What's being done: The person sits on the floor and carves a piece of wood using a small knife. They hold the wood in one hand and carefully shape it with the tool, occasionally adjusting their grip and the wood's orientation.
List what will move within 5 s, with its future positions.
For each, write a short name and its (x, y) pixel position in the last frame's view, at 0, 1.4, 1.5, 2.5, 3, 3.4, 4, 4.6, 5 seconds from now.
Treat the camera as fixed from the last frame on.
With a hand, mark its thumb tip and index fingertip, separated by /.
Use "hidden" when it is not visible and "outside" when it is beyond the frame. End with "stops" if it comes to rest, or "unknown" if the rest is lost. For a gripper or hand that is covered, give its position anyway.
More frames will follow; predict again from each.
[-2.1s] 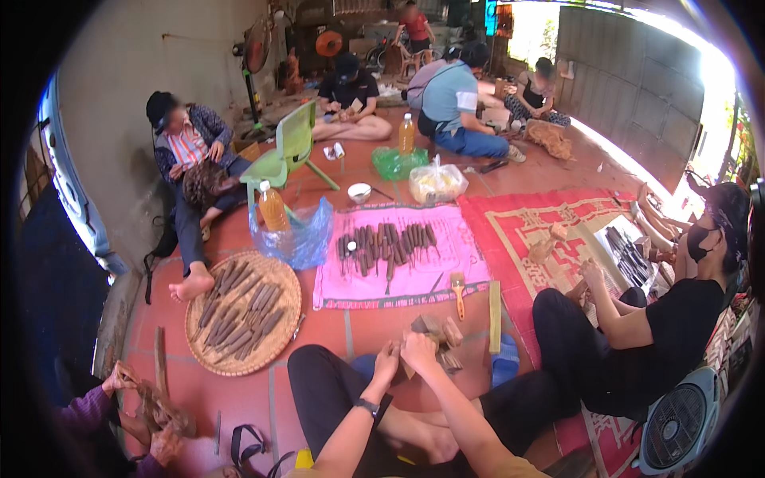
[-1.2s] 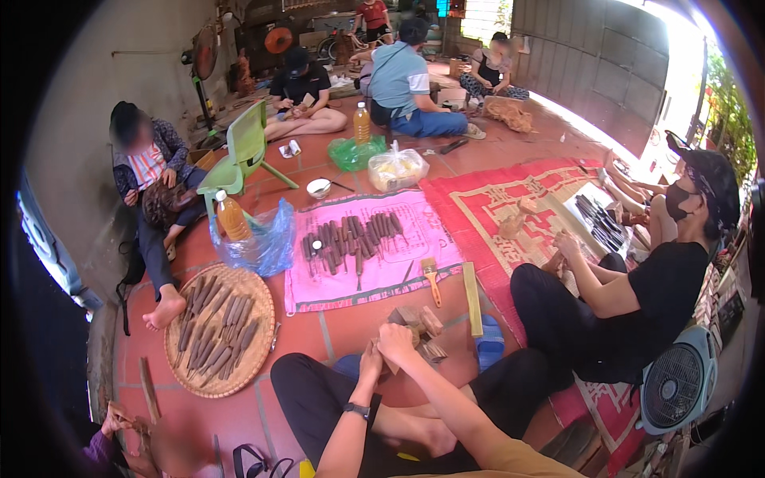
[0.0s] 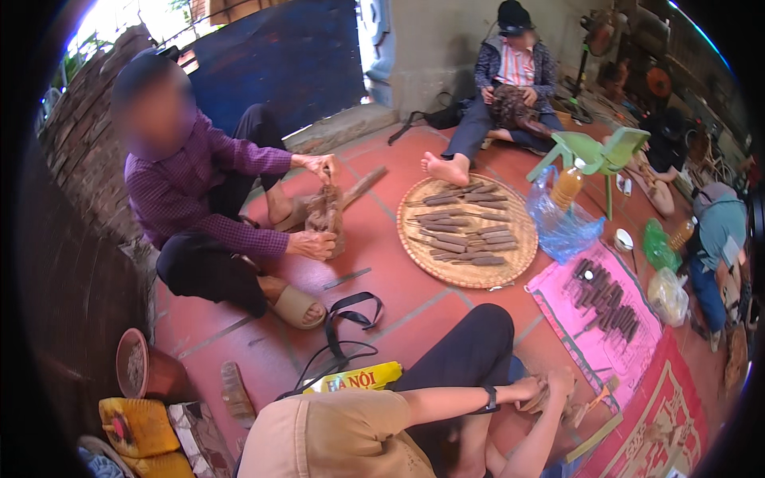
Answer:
carved wooden figurine: (541, 399) (552, 394) (554, 394) (559, 402) (558, 393) stops
left hand: (547, 380)/(539, 384) (559, 374)/(550, 381) (560, 374)/(552, 381) (549, 376)/(548, 377) (548, 366)/(546, 368) (548, 368)/(544, 373) (549, 369)/(545, 376) (541, 367)/(542, 368) (541, 372)/(544, 364)
right hand: (554, 373)/(558, 374) (567, 367)/(570, 369) (569, 370)/(572, 371) (557, 366)/(557, 368) (552, 363)/(555, 366) (556, 358)/(556, 358) (557, 358)/(557, 359) (544, 395)/(548, 396) (547, 385)/(553, 387)

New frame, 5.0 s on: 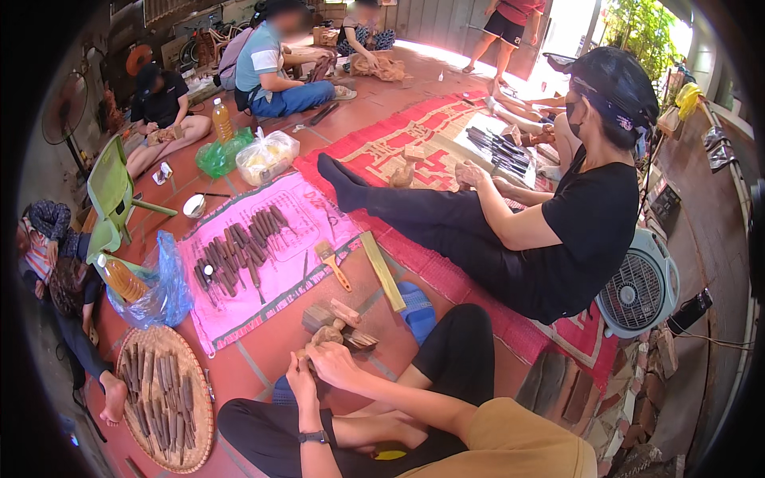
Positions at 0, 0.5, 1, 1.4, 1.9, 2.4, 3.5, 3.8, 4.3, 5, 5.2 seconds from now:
carved wooden figurine: (326, 337) (327, 333) (318, 335) (317, 343) (345, 325) (334, 328) stops
left hand: (302, 358)/(295, 351) (296, 352)/(299, 349) (287, 353)/(290, 350) (295, 357)/(295, 353) (305, 353)/(297, 348) (303, 350)/(313, 348) (306, 350)/(305, 349) (302, 352)/(305, 349) stops
right hand: (312, 360)/(314, 353) (289, 340)/(289, 340) (296, 357)/(299, 353) (326, 375)/(327, 375) (309, 343)/(311, 340) (295, 332)/(298, 328) (327, 358)/(326, 358) (302, 344)/(304, 338) (298, 336)/(299, 332) (328, 359)/(328, 359) (319, 353)/(321, 352)

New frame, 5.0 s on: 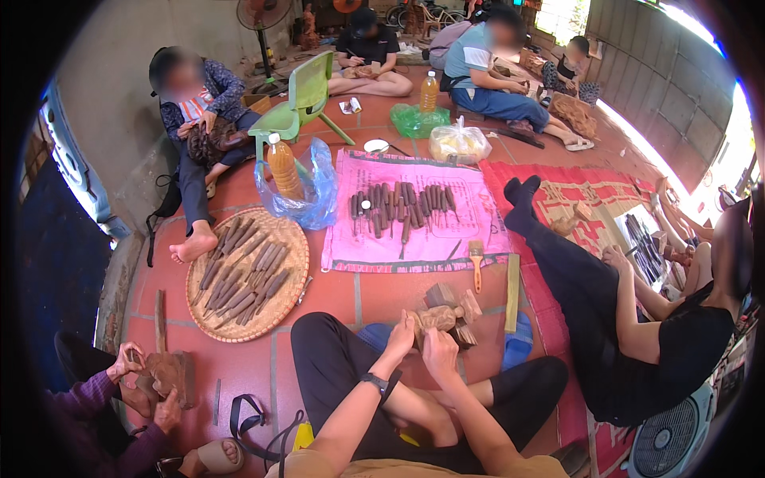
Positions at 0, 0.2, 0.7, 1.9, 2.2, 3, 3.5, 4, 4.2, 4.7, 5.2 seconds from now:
right hand: (429, 334)/(430, 334) (425, 325)/(427, 325) (408, 302)/(412, 299) (425, 326)/(428, 323) (411, 309)/(415, 306) (413, 307)/(418, 306) (433, 340)/(433, 339) (423, 321)/(426, 319) (412, 308)/(417, 307) (410, 308)/(414, 304) (429, 337)/(430, 335)

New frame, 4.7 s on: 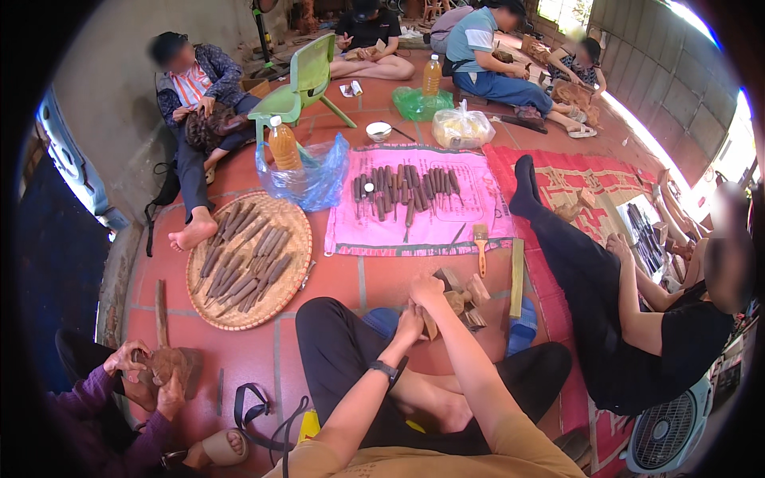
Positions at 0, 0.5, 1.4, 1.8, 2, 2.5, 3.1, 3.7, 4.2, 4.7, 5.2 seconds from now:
carved wooden figurine: (452, 302) (442, 302) (446, 305) (446, 305) (446, 306) (439, 302) (450, 300) (451, 298) (461, 290) (446, 296) (446, 299)
small carving knife: hidden (432, 316) (433, 326) (438, 325) (442, 336) hidden hidden (456, 314) (450, 313) (444, 311) (437, 309)
left hand: (420, 304)/(413, 296) (413, 304)/(407, 298) (145, 385)/(128, 363) (426, 305)/(409, 286) (428, 312)/(407, 294) (423, 298)/(409, 288) (435, 296)/(438, 302) (436, 296)/(413, 299) (433, 287)/(428, 290) (417, 293)/(423, 299) (409, 294)/(421, 298)
right hand: (413, 292)/(417, 289) (434, 322)/(435, 320) (436, 331)/(439, 331) (438, 330)/(441, 328) (443, 341)/(444, 340) (444, 332)/(447, 329) (449, 325)/(449, 324) (450, 313)/(453, 311) (450, 297)/(454, 296) (441, 310)/(441, 309) (438, 312)/(442, 314)

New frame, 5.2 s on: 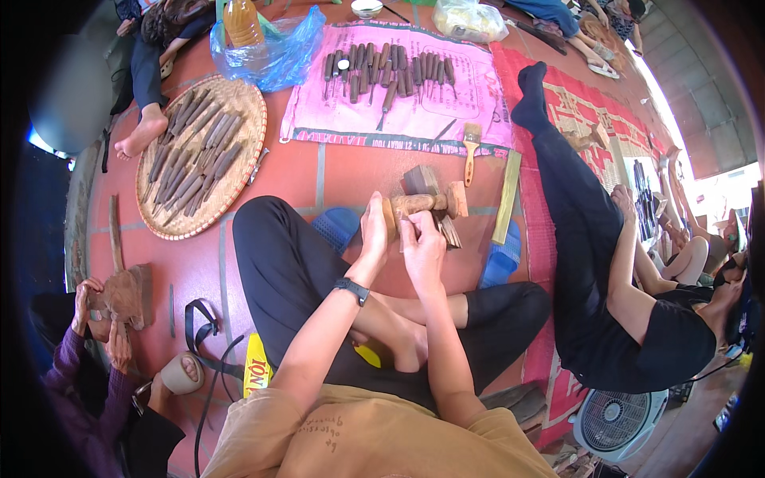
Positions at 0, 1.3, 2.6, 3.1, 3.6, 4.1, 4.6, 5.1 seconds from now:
right hand: (406, 221)/(411, 224) (402, 211)/(406, 214) (389, 195)/(393, 195) (391, 197)/(395, 195) (389, 199)/(394, 199) (392, 202)/(397, 202) (391, 208)/(396, 209) (389, 200)/(394, 202)

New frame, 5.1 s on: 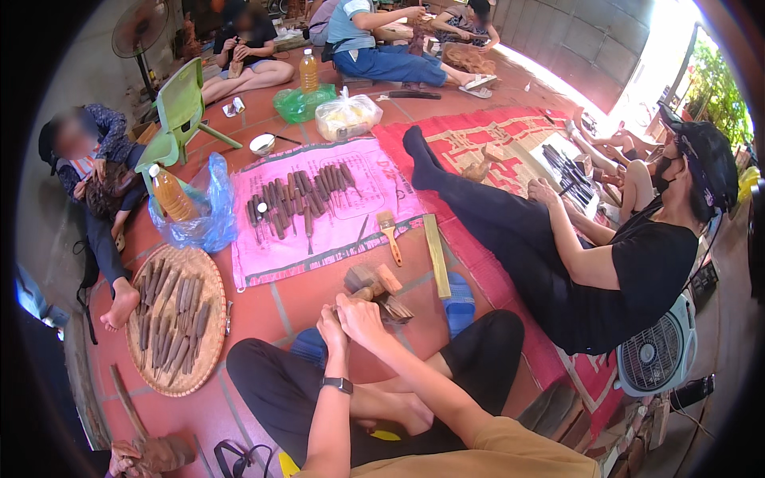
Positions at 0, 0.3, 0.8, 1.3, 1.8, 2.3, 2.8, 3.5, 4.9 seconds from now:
carved wooden figurine: (363, 294) (367, 293) (366, 294) (369, 295) (367, 296) (371, 297) (369, 292) (365, 283) (387, 291)
left hand: (324, 306)/(339, 306) (325, 306)/(341, 305) (323, 306)/(341, 305) (325, 308)/(338, 302) (327, 308)/(338, 304) (333, 310)/(342, 303) (352, 304)/(354, 305) (348, 299)/(346, 297) (339, 306)/(340, 302)
right hand: (341, 308)/(345, 308) (337, 303)/(341, 302) (338, 303)/(341, 301) (334, 304)/(338, 299) (329, 301)/(335, 299) (334, 300)/(338, 297) (349, 290)/(356, 290) (352, 289)/(357, 289) (348, 295)/(351, 295)

